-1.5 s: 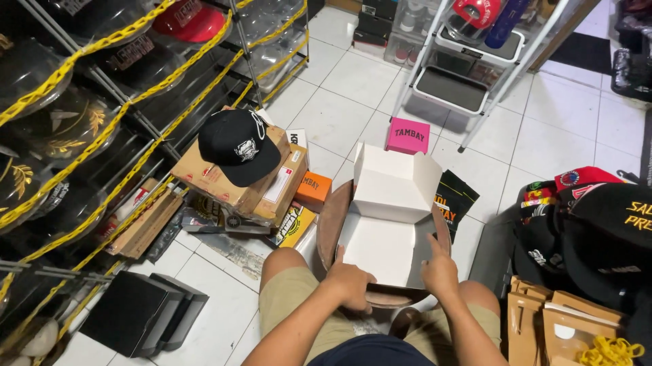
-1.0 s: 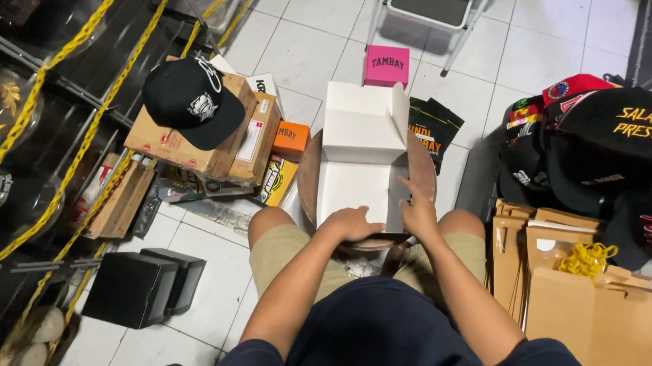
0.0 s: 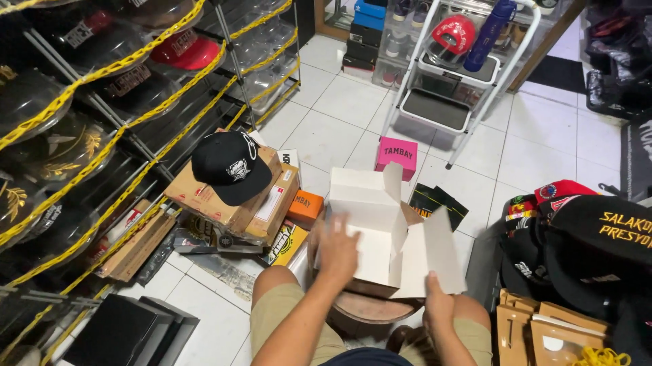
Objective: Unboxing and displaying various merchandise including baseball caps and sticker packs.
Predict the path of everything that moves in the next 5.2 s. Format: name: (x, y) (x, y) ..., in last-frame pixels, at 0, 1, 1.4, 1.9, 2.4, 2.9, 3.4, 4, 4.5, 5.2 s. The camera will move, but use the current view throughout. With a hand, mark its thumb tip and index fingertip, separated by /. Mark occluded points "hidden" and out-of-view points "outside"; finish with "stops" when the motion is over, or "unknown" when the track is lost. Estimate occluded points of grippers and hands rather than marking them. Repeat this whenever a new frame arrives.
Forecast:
black Hindi Tambay cardboard box: (375, 234) (390, 229) (368, 225) (370, 238) (364, 232) (373, 230) (386, 248) (369, 246) (371, 250) (374, 249)
left hand: (360, 255)/(361, 239) (354, 264)/(348, 232) (365, 278)/(329, 224) (333, 260)/(315, 227) (292, 249)/(288, 252) (338, 277)/(344, 267) (350, 280)/(365, 275) (346, 301)/(345, 260) (351, 297)/(352, 273) (330, 274)/(315, 257)
right hand: (433, 274)/(435, 273) (354, 242)/(351, 251) (381, 223)/(362, 230) (357, 242)/(344, 243) (353, 276)/(358, 270) (363, 270)/(363, 256) (372, 299)/(373, 281) (375, 298)/(378, 262) (406, 310)/(422, 292) (393, 307)/(422, 284)

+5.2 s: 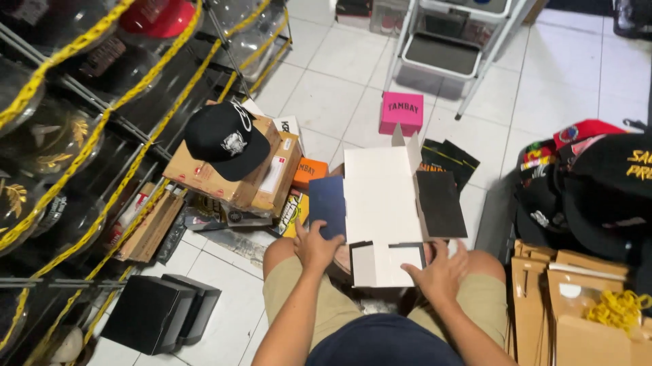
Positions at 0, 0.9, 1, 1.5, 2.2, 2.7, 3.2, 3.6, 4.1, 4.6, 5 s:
black Hindi Tambay cardboard box: (383, 211) (385, 208) (384, 209) (380, 204) (384, 217) (382, 209) (388, 226) (388, 233) (389, 239) (389, 199) (381, 208)
left hand: (340, 240)/(323, 224) (370, 241)/(374, 220) (364, 232)/(344, 209) (372, 245)/(369, 216) (354, 275)/(385, 263) (363, 297)/(378, 284) (343, 318)/(353, 306) (328, 277)/(339, 283) (356, 284)/(367, 254) (362, 253)/(364, 229) (362, 266)/(357, 247)
right hand: (407, 267)/(435, 243) (410, 249)/(415, 219) (409, 252)/(407, 225) (404, 249)/(396, 236) (428, 288)/(398, 249) (417, 253)/(413, 251) (419, 254)/(399, 231) (405, 293)/(390, 253) (405, 280)/(400, 252) (414, 258)/(417, 246) (413, 269)/(414, 252)

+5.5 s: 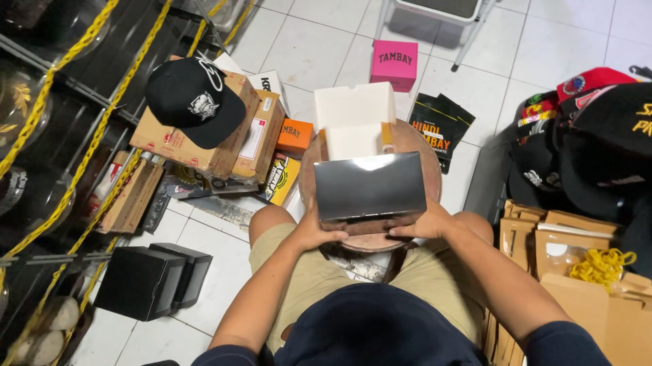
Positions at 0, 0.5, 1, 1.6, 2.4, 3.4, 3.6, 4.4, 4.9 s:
black Hindi Tambay cardboard box: (365, 173) (359, 168) (360, 171) (367, 175) (372, 179) (374, 178) (376, 180) (372, 189) (363, 195)
left hand: (345, 234)/(325, 186) (346, 196)/(335, 182) (343, 164)/(324, 149) (348, 138)/(338, 128) (367, 179)/(345, 141) (354, 168)/(354, 157) (352, 169)/(353, 161) (339, 169)/(340, 166) (340, 170)/(341, 166)
right hand: (394, 233)/(392, 208) (383, 202)/(396, 180) (377, 208)/(395, 184) (370, 230)/(386, 207) (434, 179)/(447, 161) (434, 163)/(413, 103) (435, 161)/(410, 106) (434, 171)/(414, 130) (409, 168)/(386, 141)

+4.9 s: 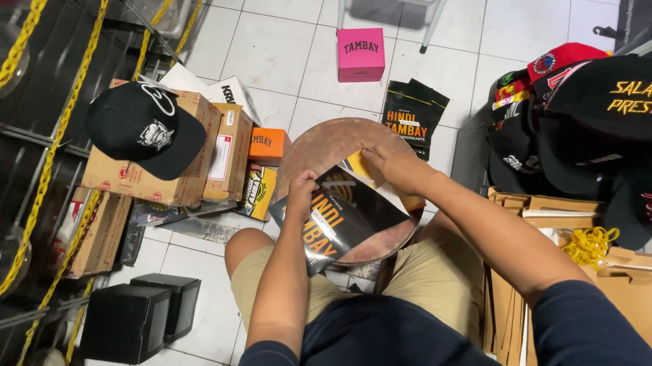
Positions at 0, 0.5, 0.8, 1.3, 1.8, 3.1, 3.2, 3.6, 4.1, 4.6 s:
bunch of yellow rubber bands: (590, 245) (590, 245) (590, 245) (590, 245) (590, 245) (604, 251) (607, 253) (578, 245) (558, 244) (612, 245)
left hand: (317, 184)/(318, 180) (311, 184)/(311, 182) (331, 180)/(324, 173) (341, 200)/(331, 176) (350, 223)/(341, 194) (376, 226)/(366, 195) stops
right hand: (388, 175)/(360, 150) (364, 198)/(354, 169) (372, 205)/(373, 189) (373, 225)/(383, 195) (370, 229)/(380, 198) outside outside (604, 245)/(609, 237) (562, 226)/(568, 226) outside

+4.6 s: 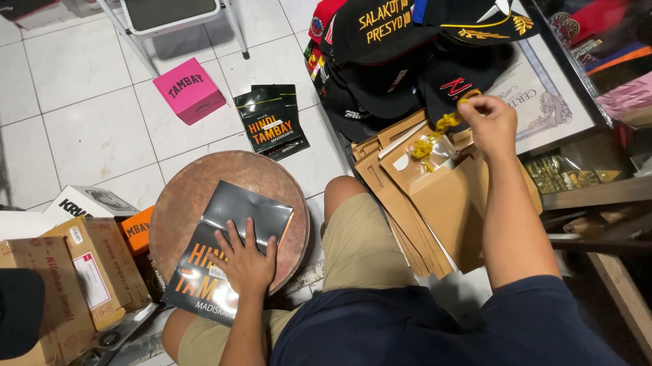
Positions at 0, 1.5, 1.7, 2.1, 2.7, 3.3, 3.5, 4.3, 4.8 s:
black Hindi Tambay cardboard box: (229, 250) (229, 252) (230, 252) (229, 252) (232, 246) (235, 245) (234, 247) (249, 261) (240, 281)
single yellow rubber band: hidden hidden (457, 112) (457, 110) (450, 118) (325, 173) (299, 199) (253, 198) (253, 220)
left hand: (272, 238)/(247, 219) (272, 238)/(246, 219) (272, 239)/(246, 220) (272, 239)/(247, 219) (275, 236)/(250, 216) (254, 223)/(202, 202) (254, 231)/(204, 205) (260, 219)/(243, 207) (258, 235)/(250, 204)
right hand: (461, 105)/(467, 103) (458, 116)/(469, 95) (456, 114)/(462, 105) (471, 97)/(468, 111) (443, 125)/(444, 119) (328, 181)/(317, 171) (307, 198)/(291, 186) (262, 212)/(247, 177) (260, 232)/(251, 194)

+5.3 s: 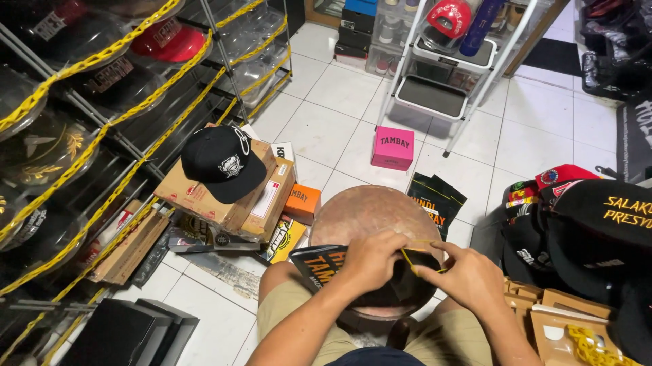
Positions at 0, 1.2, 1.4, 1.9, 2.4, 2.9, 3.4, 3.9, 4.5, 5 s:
black Hindi Tambay cardboard box: (365, 272) (386, 268) (391, 274) (398, 273) (391, 260) (381, 239) (461, 201) (458, 179) (434, 194) (434, 194)
single yellow rubber band: (410, 260) (398, 240) (397, 243) (415, 239) (414, 229) (400, 206) (466, 172) (465, 159) (449, 179) hidden
left hand: (399, 255)/(406, 245) (362, 227)/(362, 218) (350, 227)/(352, 223) (346, 233)/(354, 233) (366, 263)/(359, 256) (364, 263)/(353, 252) (387, 304)/(372, 247) (383, 312)/(370, 248) (383, 308)/(371, 247) (359, 282)/(358, 252)
right hand: (417, 272)/(435, 249) (421, 256)/(420, 243) (428, 257)/(423, 247) (448, 255)/(439, 247) (447, 258)/(438, 252) (418, 278)/(416, 271) (483, 242)/(482, 237) (478, 218)/(473, 223) (438, 227)/(444, 223) (358, 273)/(360, 250)

